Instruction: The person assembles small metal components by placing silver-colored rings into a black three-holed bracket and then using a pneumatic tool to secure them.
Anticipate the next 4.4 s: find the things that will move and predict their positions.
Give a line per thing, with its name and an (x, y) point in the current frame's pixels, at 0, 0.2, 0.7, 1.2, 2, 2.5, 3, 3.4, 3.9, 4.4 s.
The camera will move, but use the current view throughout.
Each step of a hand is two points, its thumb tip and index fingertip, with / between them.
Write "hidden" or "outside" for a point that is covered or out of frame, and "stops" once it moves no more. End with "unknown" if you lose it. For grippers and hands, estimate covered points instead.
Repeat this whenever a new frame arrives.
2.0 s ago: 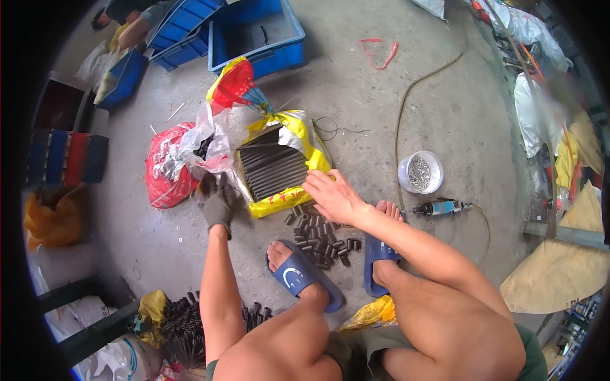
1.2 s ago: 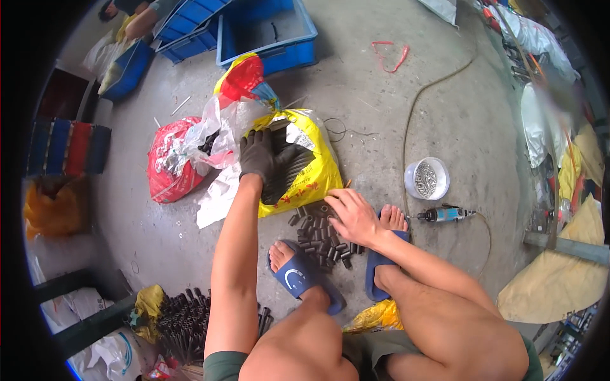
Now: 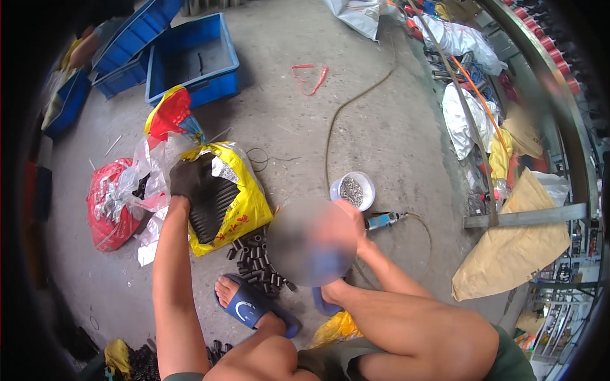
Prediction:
bunch of long black rods: hidden hidden (199, 179) (183, 205) (298, 216) (307, 220) (311, 213) (311, 218) (306, 210) (285, 197)
handful of short black sleeves: hidden hidden hidden (291, 229) (335, 201) (330, 217) (330, 208) (325, 212) (322, 207) (292, 190)
left hand: (212, 174)/(211, 156) (210, 170)/(207, 159) (217, 182)/(202, 182) (192, 203)/(196, 208) (305, 220)/(310, 207) (314, 222)/(317, 209) (316, 218)/(316, 204) (316, 221)/(318, 208) (311, 219)/(314, 208) (295, 207)/(295, 198)
right hand: (329, 208)/(329, 202) (350, 189)/(351, 184) (304, 235)/(299, 221) (297, 234)/(293, 225) (333, 204)/(335, 196) (328, 224)/(329, 209) (326, 213)/(329, 202) (325, 218)/(321, 204) (319, 212)/(323, 201) (315, 204)/(323, 201)

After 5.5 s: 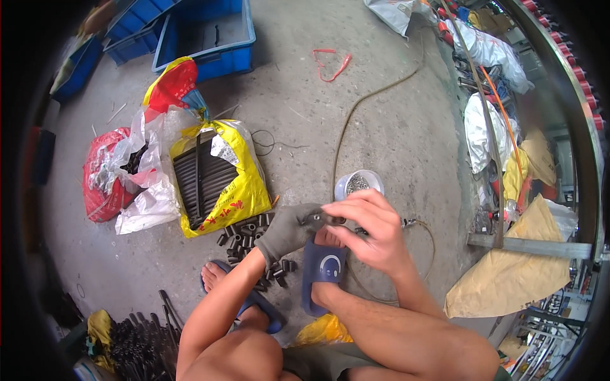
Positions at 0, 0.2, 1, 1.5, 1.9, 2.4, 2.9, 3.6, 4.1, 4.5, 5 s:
bunch of long black rods: (319, 218) (319, 220) (310, 219) (304, 219) (317, 225) (319, 217) (328, 221) (326, 217) (324, 217) (325, 219) (327, 225)
handful of short black sleeves: (335, 220) (323, 219) (311, 219) (304, 218) (317, 225) (319, 217) (328, 221) (326, 218) (324, 217) (325, 219) (327, 225)
few small silver screws: hidden hidden hidden hidden hidden (369, 200) (341, 211) (320, 224) (347, 220) (332, 223) (328, 229)
left hand: (323, 225)/(328, 213) (321, 231)/(327, 217) (310, 225)/(313, 211) (331, 223)/(322, 202) (338, 221)/(330, 213) (343, 211)/(329, 214) (349, 225)/(343, 195) (344, 231)/(345, 193) (347, 225)/(341, 191) (348, 230)/(342, 191) (342, 233)/(343, 205)
right hand: (335, 225)/(338, 209) (325, 226)/(323, 209) (305, 217)/(305, 200) (357, 191)/(354, 181) (356, 208)/(350, 203) (372, 200)/(366, 196) (341, 214)/(341, 205) (327, 225)/(325, 214) (347, 221)/(345, 207) (338, 225)/(343, 221) (335, 222)/(344, 219)

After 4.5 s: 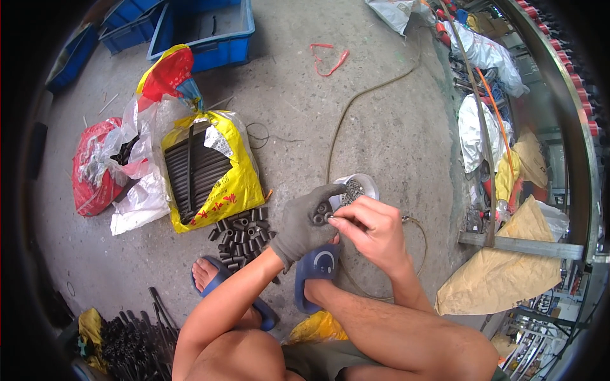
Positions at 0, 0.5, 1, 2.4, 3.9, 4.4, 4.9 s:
blue and silver pneumatic screwdriver: (388, 221) (388, 221) (388, 221) (381, 223) (426, 219) (432, 221) (461, 236)
bunch of long black rods: (321, 214) (324, 220) (321, 217) (309, 220) (339, 214) (338, 213) (331, 216)
handful of short black sleeves: (321, 214) (324, 220) (321, 217) (309, 220) (341, 214) (348, 215) (331, 216)
few small silver screws: (330, 218) (325, 224) (321, 217) (309, 220) hidden hidden hidden
left hand: (345, 226)/(340, 186) (339, 228)/(339, 200) (340, 217)/(337, 206) (337, 218)/(319, 188) (357, 216)/(354, 202) (358, 221)/(353, 209) (350, 226)/(340, 217)
right hand: (337, 221)/(341, 216) (332, 218)/(341, 215) (353, 209)/(351, 203) (369, 212)/(362, 224) (371, 199)/(381, 178) (390, 202)/(393, 183) (401, 216)/(409, 183)

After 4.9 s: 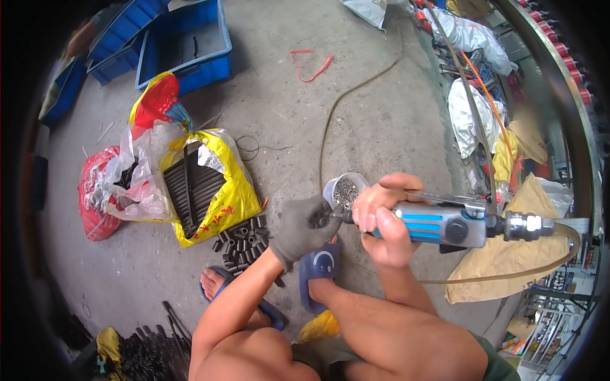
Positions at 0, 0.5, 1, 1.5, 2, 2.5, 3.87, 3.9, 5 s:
blue and silver pneumatic screwdriver: (434, 226) (405, 223) (424, 235) (397, 217) (421, 192) (398, 187) (383, 226) stops
bunch of long black rods: (321, 218) (317, 223) (319, 222) (323, 224) (175, 289) (167, 377) hidden hidden hidden
handful of short black sleeves: (321, 218) (317, 223) (319, 222) (241, 305) (193, 353) (167, 377) hidden hidden hidden
left hand: (340, 225)/(329, 218) (336, 231)/(324, 222) (337, 230)/(325, 222) (353, 229)/(341, 217) (196, 289)/(187, 290) (167, 368)/(159, 373) (204, 168)/(191, 145) (204, 167)/(193, 146) (202, 187)/(203, 189)
right hand: (375, 211)/(380, 178) (349, 218)/(357, 199) (363, 228)/(366, 194) (363, 215)/(365, 195) (421, 176)/(411, 160) (390, 196)/(382, 193) (390, 218)/(368, 225) (389, 218)/(368, 226) (272, 250)/(275, 236)

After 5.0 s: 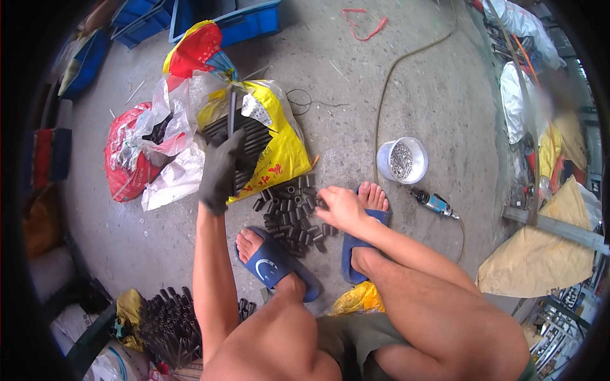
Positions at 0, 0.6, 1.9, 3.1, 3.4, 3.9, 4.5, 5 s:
bunch of long black rods: (232, 129) (294, 148) (370, 180) (348, 136) (369, 165) (363, 175) (357, 173) (345, 171)
handful of short black sleeves: (321, 203) (378, 183) (400, 174) (355, 122) (380, 162) hidden hidden hidden
left hand: (249, 139)/(248, 141) (323, 159)/(329, 146) (367, 189)/(370, 173) (359, 156)/(361, 143) (363, 178)/(371, 160) (367, 185)/(375, 173) (369, 183)/(373, 173) (360, 180)/(363, 165)
right hand: (318, 212)/(323, 197) (386, 175)/(369, 179) (404, 178)/(406, 155) (329, 234)/(330, 225) (361, 217)/(350, 211) (384, 174)/(378, 167) (383, 175)/(379, 166) (365, 163)/(362, 153)

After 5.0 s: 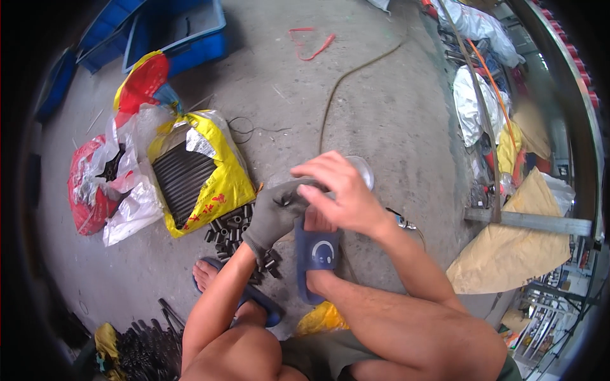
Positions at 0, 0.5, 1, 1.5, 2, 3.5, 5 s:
bunch of long black rods: (289, 197) (279, 195) (297, 202) (311, 195) (317, 202) (304, 205) (291, 211)
handful of short black sleeves: hidden (279, 195) (297, 201) (312, 193) (316, 201) (304, 204) (291, 210)
few small silver screws: hidden hidden hidden (354, 184) (324, 191) (303, 199) (291, 211)
left hand: (304, 205)/(306, 190) (308, 199)/(298, 172) (319, 199)/(308, 188) (327, 195)/(320, 170) (333, 210)/(333, 177) (324, 204)/(317, 187) (317, 208)/(302, 198)
right hand: (301, 190)/(298, 180) (340, 166)/(339, 158) (344, 195)/(340, 187) (358, 180)/(351, 179) (320, 198)/(319, 194) (307, 195)/(322, 192) (365, 194)/(364, 193)

